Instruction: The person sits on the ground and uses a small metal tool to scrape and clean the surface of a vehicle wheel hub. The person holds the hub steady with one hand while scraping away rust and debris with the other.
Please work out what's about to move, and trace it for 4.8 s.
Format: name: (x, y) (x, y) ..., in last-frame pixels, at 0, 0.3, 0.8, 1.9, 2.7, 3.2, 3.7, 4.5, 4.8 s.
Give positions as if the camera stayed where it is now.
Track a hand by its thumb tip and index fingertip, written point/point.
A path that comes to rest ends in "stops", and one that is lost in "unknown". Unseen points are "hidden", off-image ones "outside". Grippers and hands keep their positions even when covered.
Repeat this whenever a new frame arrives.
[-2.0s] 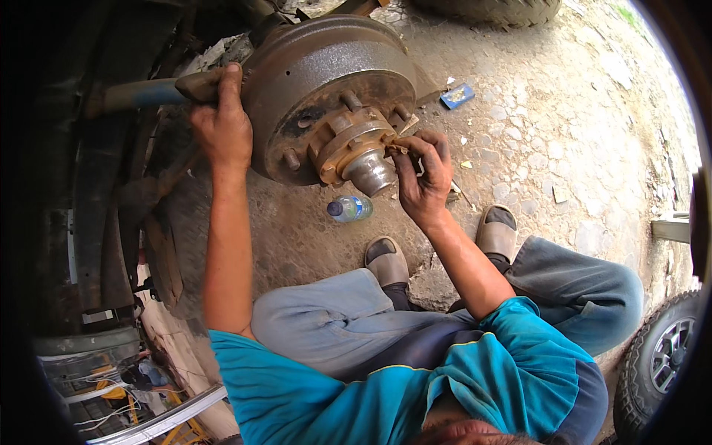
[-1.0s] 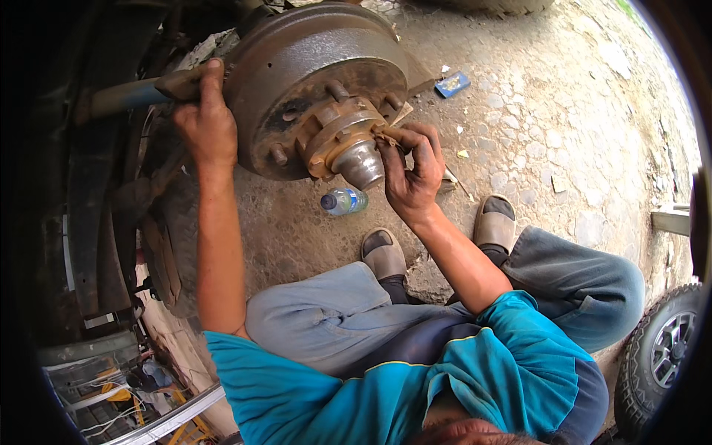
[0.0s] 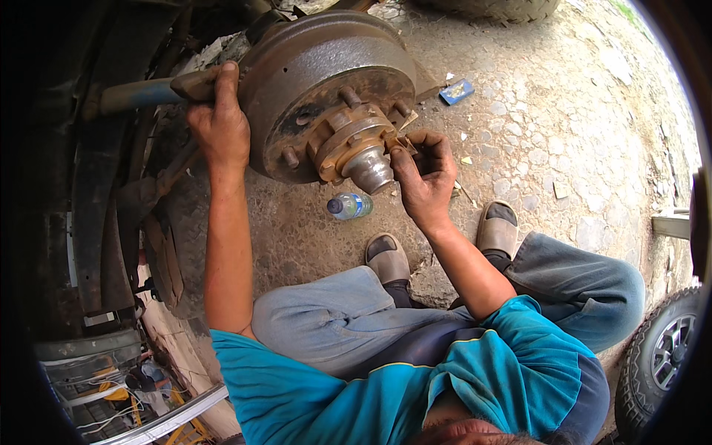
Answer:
right hand: (401, 149)/(406, 140) (404, 146)/(411, 137) (413, 138)/(419, 120) (392, 156)/(402, 138) (391, 145)/(396, 140) (394, 144)/(405, 145) (392, 145)/(407, 150) stops

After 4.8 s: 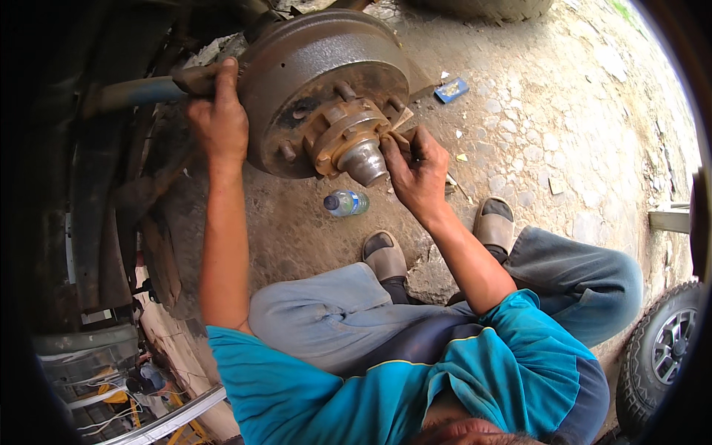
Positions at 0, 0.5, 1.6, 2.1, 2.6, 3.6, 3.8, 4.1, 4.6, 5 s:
right hand: (385, 141)/(403, 149) (386, 136)/(397, 142) (385, 136)/(396, 143) (385, 133)/(395, 140) (388, 132)/(397, 141) (390, 135)/(400, 142) (388, 135)/(398, 143) stops

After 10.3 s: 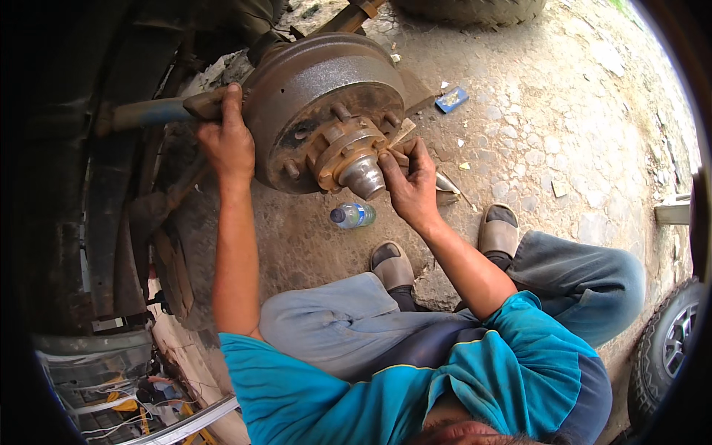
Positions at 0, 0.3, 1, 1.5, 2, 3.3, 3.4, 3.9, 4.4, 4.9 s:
small rusty metal scraper: (398, 156) (399, 154) (401, 145) (404, 150) (398, 155) (397, 146) (400, 152) (398, 149) (403, 145) (409, 143)

